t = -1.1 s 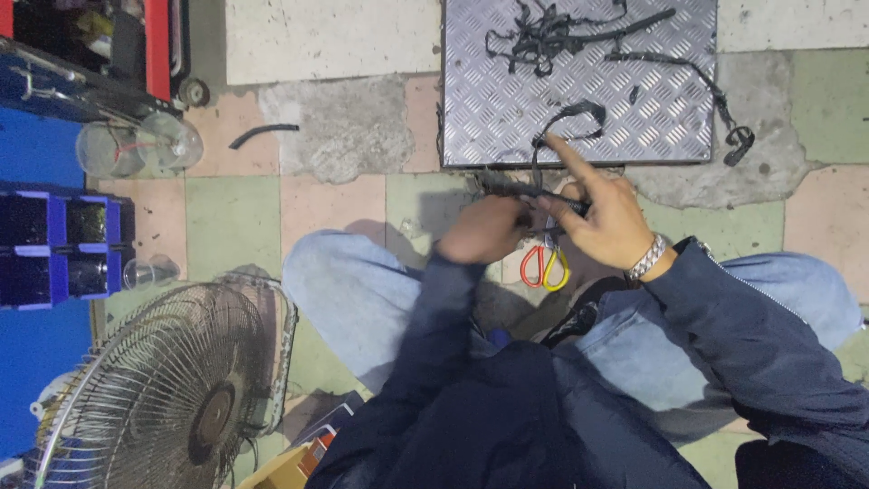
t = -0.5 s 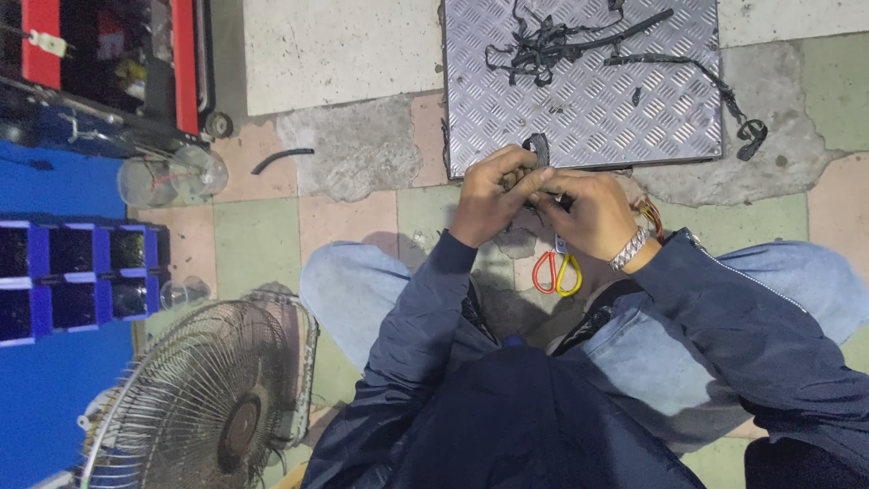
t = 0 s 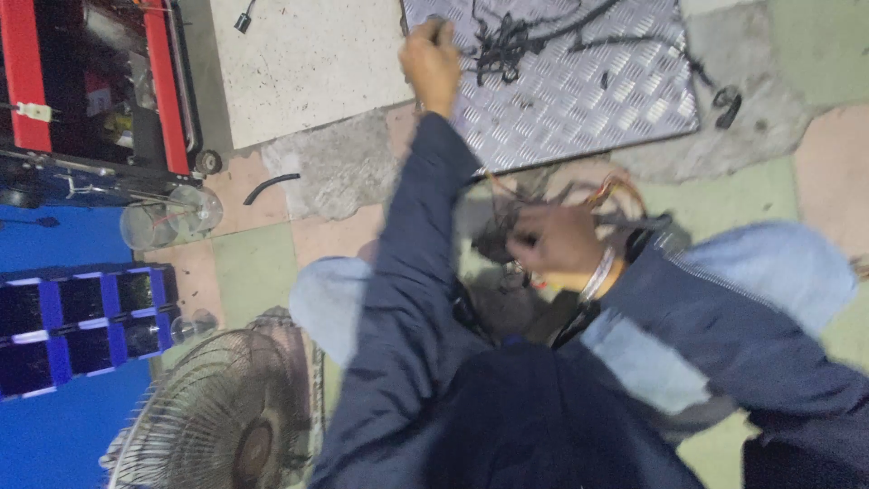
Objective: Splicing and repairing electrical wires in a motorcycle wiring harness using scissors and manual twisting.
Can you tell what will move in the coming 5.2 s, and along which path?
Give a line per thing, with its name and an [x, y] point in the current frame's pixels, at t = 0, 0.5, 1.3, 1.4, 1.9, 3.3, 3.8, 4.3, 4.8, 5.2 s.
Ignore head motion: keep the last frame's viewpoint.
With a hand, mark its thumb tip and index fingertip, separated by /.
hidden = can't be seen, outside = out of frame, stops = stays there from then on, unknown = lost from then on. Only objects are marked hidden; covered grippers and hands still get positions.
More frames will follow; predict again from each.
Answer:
motorcycle wiring harness: [513, 242] [554, 192] [548, 184] [546, 184] [546, 152] [532, 154] [543, 146] [534, 169] [536, 161] [548, 166]
strip of black electrical tape: [439, 30] [465, 70] [466, 60] [463, 71] stops
left hand: [464, 48]/[465, 58] [459, 32]/[465, 33] [475, 62]/[484, 53] [520, 140]/[519, 128] [542, 204]/[542, 186] [537, 221]/[542, 219] [483, 113]/[470, 77] [475, 59]/[497, 30] [506, 52]/[495, 63] [523, 166]/[533, 156]
right hand: [516, 224]/[523, 233] [527, 194]/[531, 186] [532, 197]/[527, 146] [537, 199]/[530, 148] [549, 151]/[549, 141] [546, 148]/[545, 154] [557, 149]/[560, 148] [537, 165]/[542, 163] [544, 160]/[547, 166] [558, 147]/[559, 181]

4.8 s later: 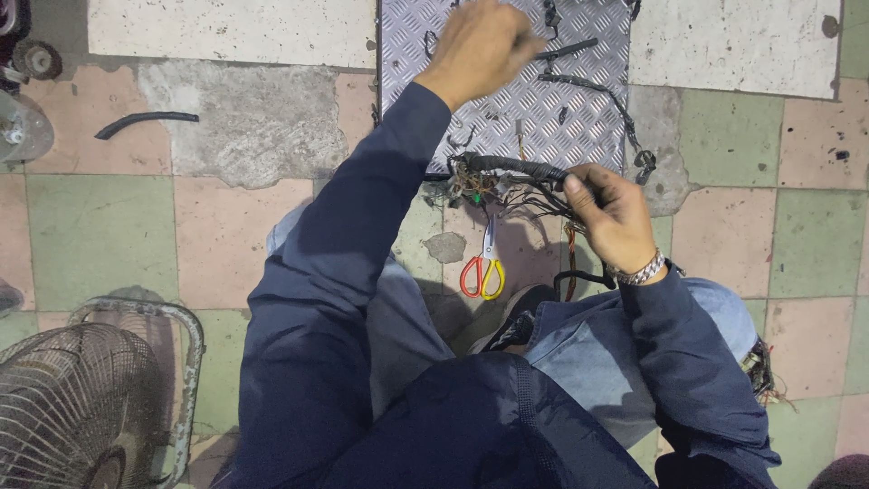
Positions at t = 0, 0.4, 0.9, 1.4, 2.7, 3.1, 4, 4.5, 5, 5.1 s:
motorcycle wiring harness: [554, 179] [579, 190] [557, 207] [594, 163] [582, 190] [568, 198] [566, 201] [575, 193] [570, 171] [581, 185]
short black corrugated sleeve: [532, 168] [562, 180] [535, 201] [568, 152] [554, 175] [544, 183] [536, 187] [554, 161] outside outside
left hand: [539, 52]/[524, 59] [555, 184]/[567, 177] [539, 162]/[537, 156] [546, 152]/[553, 140] [553, 192]/[552, 163] [549, 197]/[549, 179] [534, 205]/[540, 184] [569, 176]/[569, 159] outside outside
right hand: [567, 181]/[562, 187] [591, 174]/[581, 207] [547, 211]/[542, 197] [620, 155]/[605, 189] [591, 169]/[593, 205] [585, 171]/[577, 209] [556, 198]/[560, 202] [582, 172]/[572, 194] [590, 167]/[589, 209] [600, 175]/[592, 211]

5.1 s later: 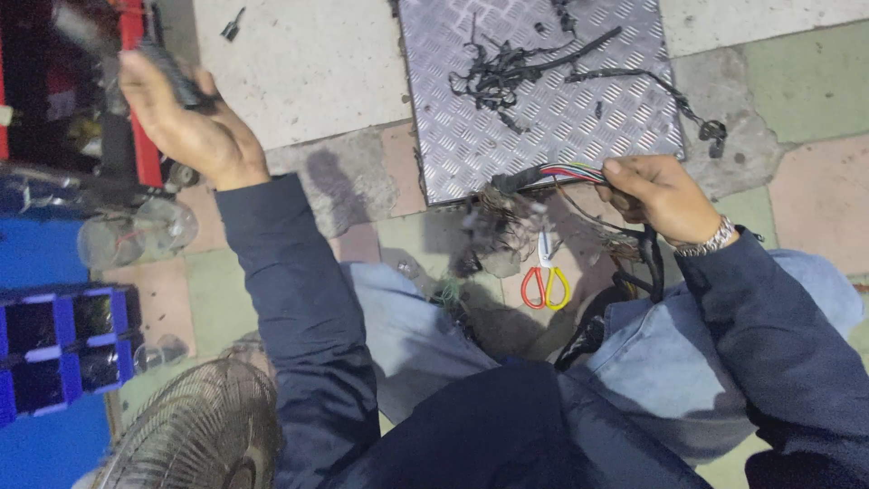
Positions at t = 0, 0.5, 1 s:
motorcycle wiring harness: [584, 174] [590, 150] [591, 127]
left hand: [178, 42]/[157, 28] [499, 77]/[489, 19] [513, 144]/[521, 131]
right hand: [600, 160]/[602, 197] [611, 145]/[608, 180] [634, 118]/[623, 164]

